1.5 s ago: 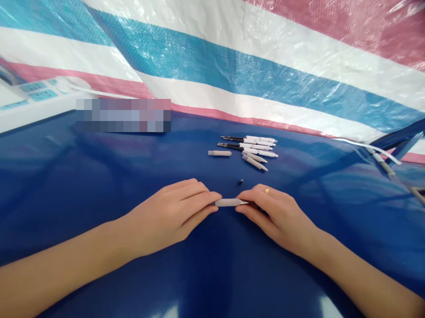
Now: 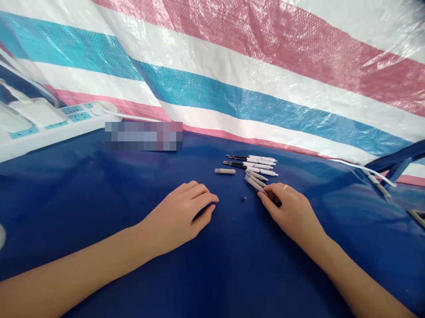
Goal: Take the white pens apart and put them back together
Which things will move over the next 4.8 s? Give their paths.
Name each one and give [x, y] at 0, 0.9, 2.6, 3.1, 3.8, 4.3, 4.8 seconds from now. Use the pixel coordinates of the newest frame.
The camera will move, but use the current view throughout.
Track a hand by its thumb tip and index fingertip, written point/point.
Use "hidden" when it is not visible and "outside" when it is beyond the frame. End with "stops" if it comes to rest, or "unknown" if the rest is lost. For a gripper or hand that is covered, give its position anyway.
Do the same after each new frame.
grey pen grip section: [225, 171] [228, 170] [233, 223] [230, 225] [229, 221] [231, 220] [233, 221]
small metal pen tip: [244, 199] hidden [247, 225] [245, 224] [242, 221] [244, 221] [246, 222]
left hand: [212, 206]/[217, 204] [223, 177]/[221, 175] [222, 225]/[225, 221] [230, 231]/[223, 222] [223, 225]/[223, 221] [223, 223]/[226, 219] [223, 226]/[228, 219]
right hand: [260, 194]/[263, 195] [251, 209]/[242, 205] [249, 235]/[245, 225] unknown

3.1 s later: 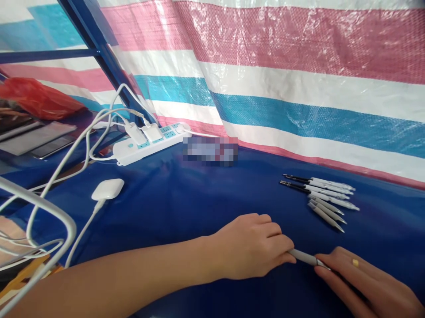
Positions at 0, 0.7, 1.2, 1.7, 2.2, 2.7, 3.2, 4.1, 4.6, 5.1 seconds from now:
grey pen grip section: [303, 257] [299, 251] [301, 250] [302, 252] [301, 248] [297, 242] [302, 230] [316, 212] [315, 214] [314, 215]
grey pen grip section: [329, 207] [329, 207] [329, 207] [329, 207] [329, 207] [329, 207] [329, 207] [329, 207] [329, 207] [321, 199]
small metal pen tip: [317, 260] [313, 256] [315, 256] [316, 258] [317, 254] [314, 251] [322, 236] [335, 225] stops
left hand: [303, 264]/[288, 249] [293, 254]/[288, 248] [292, 251]/[294, 247] [291, 255]/[296, 248] [292, 251]/[288, 244] [286, 241]/[286, 233] [281, 235]/[282, 230] stops

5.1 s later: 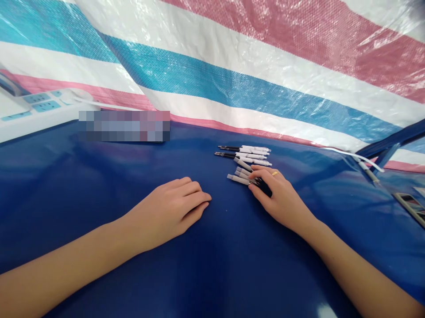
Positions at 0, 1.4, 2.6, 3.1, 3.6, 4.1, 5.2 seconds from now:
grey pen grip section: [244, 176] [245, 178] [237, 197] [231, 189] stops
grey pen grip section: [238, 179] [239, 182] [231, 203] [229, 201] [229, 199] [229, 199] [231, 195]
grey pen grip section: [246, 171] [245, 174] [235, 189] [232, 180] stops
grey pen grip section: [243, 164] [242, 165] [226, 182] stops
left hand: [206, 204]/[210, 202] [206, 204]/[210, 202] [210, 207]/[217, 191] [208, 209]/[218, 196] [209, 207]/[216, 199] [208, 208]/[217, 200] [208, 210]/[221, 201]
right hand: [252, 186]/[249, 181] [251, 190]/[249, 184] [244, 207]/[236, 188] [242, 203]/[242, 182] [243, 202]/[244, 185] [241, 202]/[241, 182] [255, 184]/[253, 176]

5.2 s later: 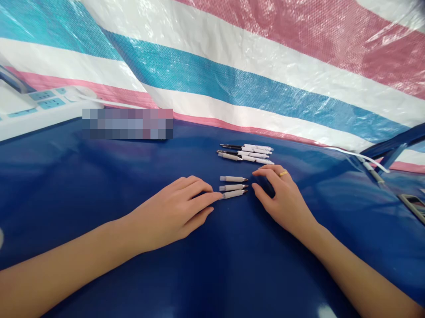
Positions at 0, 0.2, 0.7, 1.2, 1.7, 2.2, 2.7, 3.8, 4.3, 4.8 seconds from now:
grey pen grip section: [233, 193] [233, 194] [234, 195] [233, 197] [233, 197] [233, 197] [255, 193] [231, 207] stops
grey pen grip section: [230, 156] [230, 156] [229, 162] [229, 169] stops
white pen barrel with refill: [252, 159] [252, 159] [250, 165] [247, 166] [200, 207] [206, 204] [201, 201] [212, 209] stops
left hand: [210, 208]/[222, 200] [210, 207]/[223, 201] [211, 208]/[223, 201] [209, 207]/[222, 200] [209, 205]/[211, 211] [210, 210]/[208, 205] [206, 206]/[201, 205] [213, 214]/[212, 205] [213, 215]/[213, 207] [212, 215]/[212, 210]
right hand: [257, 184]/[255, 175] [260, 180]/[258, 165] [263, 178]/[259, 163] [262, 181]/[255, 173] [247, 206]/[240, 193] [248, 203]/[241, 201] [268, 196]/[260, 195] [246, 209]/[241, 208] [241, 214]/[236, 213] [240, 216]/[237, 209]

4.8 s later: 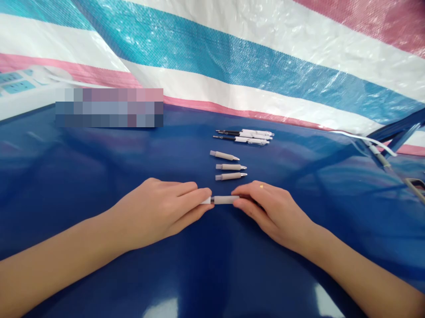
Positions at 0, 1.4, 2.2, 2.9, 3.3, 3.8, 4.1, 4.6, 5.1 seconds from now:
grey pen grip section: [225, 200] [226, 203] [233, 193] [229, 193] stops
white pen barrel with refill: [205, 201] [208, 203] [211, 192] stops
left hand: [205, 206]/[206, 200] [208, 209]/[208, 202] [203, 197]/[202, 189] [205, 200]/[203, 195] stops
right hand: [236, 205]/[233, 198] [236, 211]/[234, 208] [242, 198]/[244, 205] [255, 167]/[254, 148] [251, 168]/[253, 147] [253, 166]/[256, 139] [253, 167]/[255, 142] [261, 161]/[258, 146] [267, 157]/[259, 155]

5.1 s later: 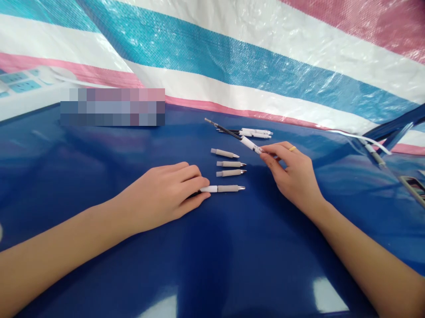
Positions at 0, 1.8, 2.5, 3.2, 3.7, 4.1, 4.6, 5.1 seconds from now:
grey pen grip section: [230, 173] [230, 173] [230, 173] [234, 168] [243, 191] [251, 182] [258, 174] [252, 175]
white pen barrel with refill: [250, 144] [224, 184] [190, 180] [205, 194] [204, 190] [203, 185] stops
right hand: [266, 154]/[258, 152] [246, 196]/[236, 186] [245, 181]/[237, 168] [250, 177]/[248, 174] [257, 195]/[260, 192] [268, 183]/[269, 181] [275, 175]/[275, 174] [270, 177]/[270, 174]

